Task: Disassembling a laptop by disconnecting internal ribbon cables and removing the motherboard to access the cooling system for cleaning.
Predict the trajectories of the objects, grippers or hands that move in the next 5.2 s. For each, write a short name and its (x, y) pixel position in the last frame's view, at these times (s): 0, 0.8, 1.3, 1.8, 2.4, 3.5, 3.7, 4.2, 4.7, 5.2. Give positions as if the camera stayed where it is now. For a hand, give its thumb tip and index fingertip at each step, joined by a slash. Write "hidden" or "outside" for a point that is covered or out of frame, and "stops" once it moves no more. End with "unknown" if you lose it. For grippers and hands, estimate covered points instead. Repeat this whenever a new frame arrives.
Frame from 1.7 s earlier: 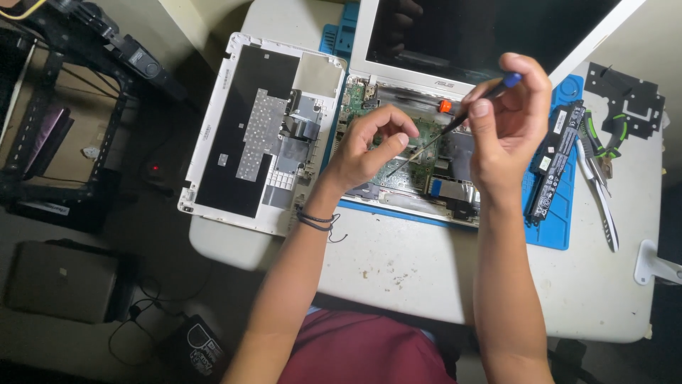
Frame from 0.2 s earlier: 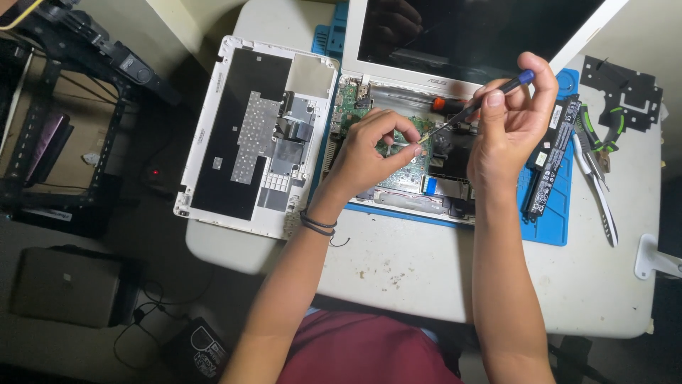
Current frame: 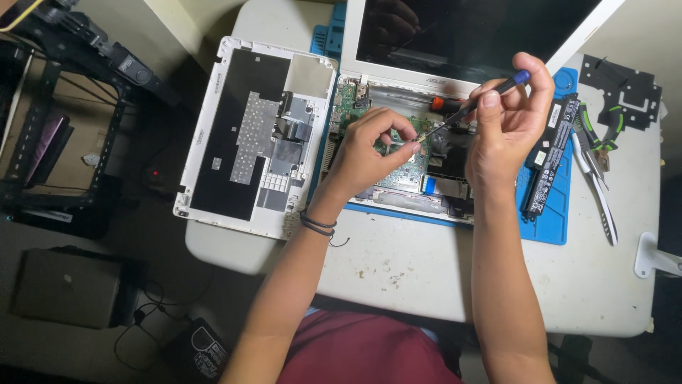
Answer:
thin black screwdriver with blue cap: (467, 110) (449, 111) (450, 110) (446, 112) (446, 119) stops
green laptop motherboard: (403, 163) (403, 163) (403, 163) (403, 163) (410, 149) (395, 145) (397, 144) (388, 140) stops
left hand: (416, 144)/(411, 141) (397, 129)/(398, 90) (403, 140)/(401, 118) (398, 136)/(398, 116) (400, 137)/(400, 116) (367, 106)/(369, 88) (345, 104)/(362, 88) (320, 105)/(345, 88) (305, 105)/(336, 89) (294, 104)/(335, 86)
right hand: (489, 90)/(521, 62) (472, 108)/(468, 109) (473, 108)/(474, 111) (467, 113)/(473, 108) (435, 136)/(438, 135) (434, 131)/(435, 131) (434, 131)/(435, 128) stops

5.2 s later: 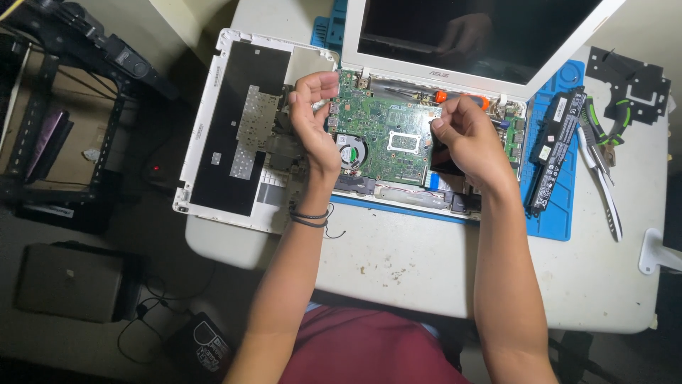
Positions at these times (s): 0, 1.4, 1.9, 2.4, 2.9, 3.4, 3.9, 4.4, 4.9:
green laptop motherboard: (386, 133) (379, 129) (370, 131) (369, 132) (366, 133) (367, 130) (381, 130) stops
left hand: (294, 96)/(336, 78) (290, 90)/(311, 71) (304, 84)/(321, 69) (304, 84)/(328, 67) (297, 85)/(321, 71) (337, 101)/(344, 102) (337, 101)/(341, 90) (332, 97)/(328, 81) (332, 98)/(330, 85)
right hand: (437, 120)/(439, 117) (379, 156)/(412, 95) (374, 186)/(377, 103) (363, 130)/(375, 103) (371, 102)/(385, 112) (361, 99)/(379, 97) (422, 110)/(438, 106) (431, 107)/(433, 112) (432, 108)/(439, 108)

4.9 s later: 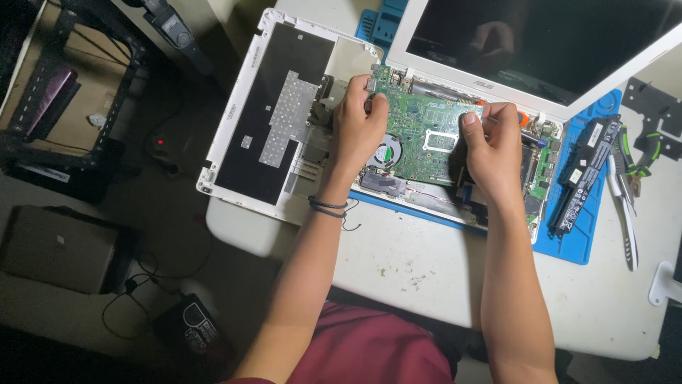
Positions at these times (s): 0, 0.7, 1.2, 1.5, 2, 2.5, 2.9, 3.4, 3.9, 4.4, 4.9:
left hand: (377, 96)/(374, 82) (374, 95)/(367, 77) (380, 96)/(370, 75) (381, 96)/(369, 71) (383, 97)/(374, 72) (382, 100)/(378, 69) (378, 99)/(378, 70) (368, 97)/(364, 74) (380, 98)/(374, 63) (378, 99)/(387, 67) (380, 99)/(389, 69)
right hand: (474, 118)/(481, 119) (472, 122)/(471, 126) (449, 139)/(442, 128) (446, 136)/(455, 128) (450, 134)/(475, 106) (404, 179)/(387, 162) (418, 184)/(404, 137) (460, 136)/(472, 135) (464, 132)/(483, 124) (458, 137)/(474, 113) (393, 170)/(398, 145)

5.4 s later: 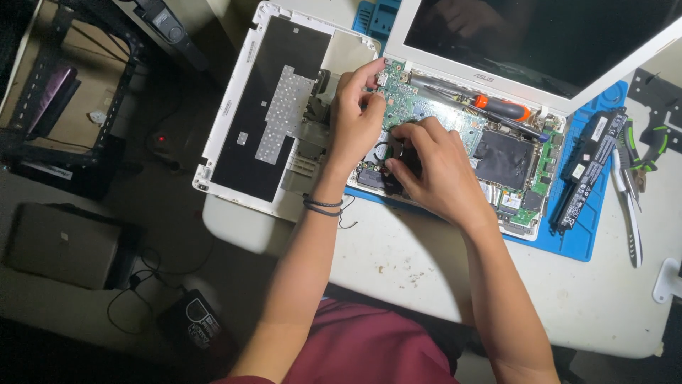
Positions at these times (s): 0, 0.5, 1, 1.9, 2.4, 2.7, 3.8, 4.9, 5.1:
green laptop motherboard: (419, 119) (417, 117) (418, 118) (422, 117) (423, 117) (423, 117) (427, 134) stops
small laptop cooling fan: (382, 150) (379, 151) (381, 148) (384, 150) (394, 148) (403, 151) (512, 143) hidden hidden
right hand: (392, 162)/(395, 137) (400, 156)/(388, 140) (405, 162)/(398, 131) (393, 152)/(405, 140) (410, 138)/(407, 127) (419, 140)/(409, 132) (538, 138)/(522, 127) (477, 119)/(486, 113) (473, 122)/(484, 115)

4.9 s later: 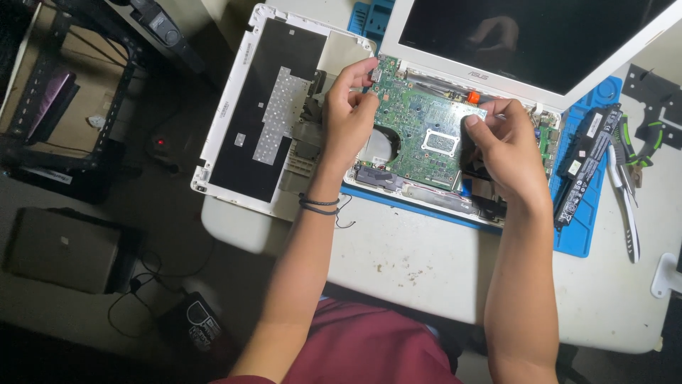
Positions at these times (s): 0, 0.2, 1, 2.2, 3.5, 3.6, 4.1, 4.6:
left hand: (370, 95)/(378, 64) (370, 97)/(378, 66) (360, 139)/(367, 148) (376, 135)/(377, 117) (384, 139)/(386, 132) (389, 139)/(389, 130) (392, 140)/(394, 126) (389, 139)/(399, 128)
right hand: (472, 117)/(481, 111) (468, 120)/(478, 113) (441, 136)/(440, 117) (390, 161)/(397, 159) (456, 126)/(477, 120) (450, 129)/(470, 121) (454, 131)/(475, 121) (459, 147)/(464, 132)

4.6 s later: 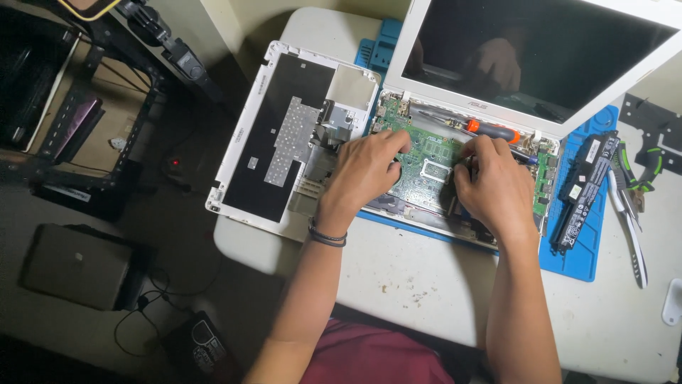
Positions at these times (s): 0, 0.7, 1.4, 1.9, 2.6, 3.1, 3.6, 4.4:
green laptop motherboard: (420, 161) (423, 162) (426, 159) (428, 158) (436, 153) (442, 153) (470, 152) (362, 132)
left hand: (393, 164)/(403, 153) (394, 172)/(411, 159) (397, 170)/(413, 157) (399, 167)/(411, 159) (408, 165)/(413, 160) (403, 162)/(404, 173) (394, 177)/(410, 176) (418, 192)/(413, 204)
right hand: (461, 172)/(466, 157) (477, 172)/(470, 157) (472, 183)/(471, 169) (475, 173)/(475, 181) (479, 162)/(485, 166) (487, 170)/(494, 154) (520, 165)/(525, 147) (424, 132)/(418, 118)

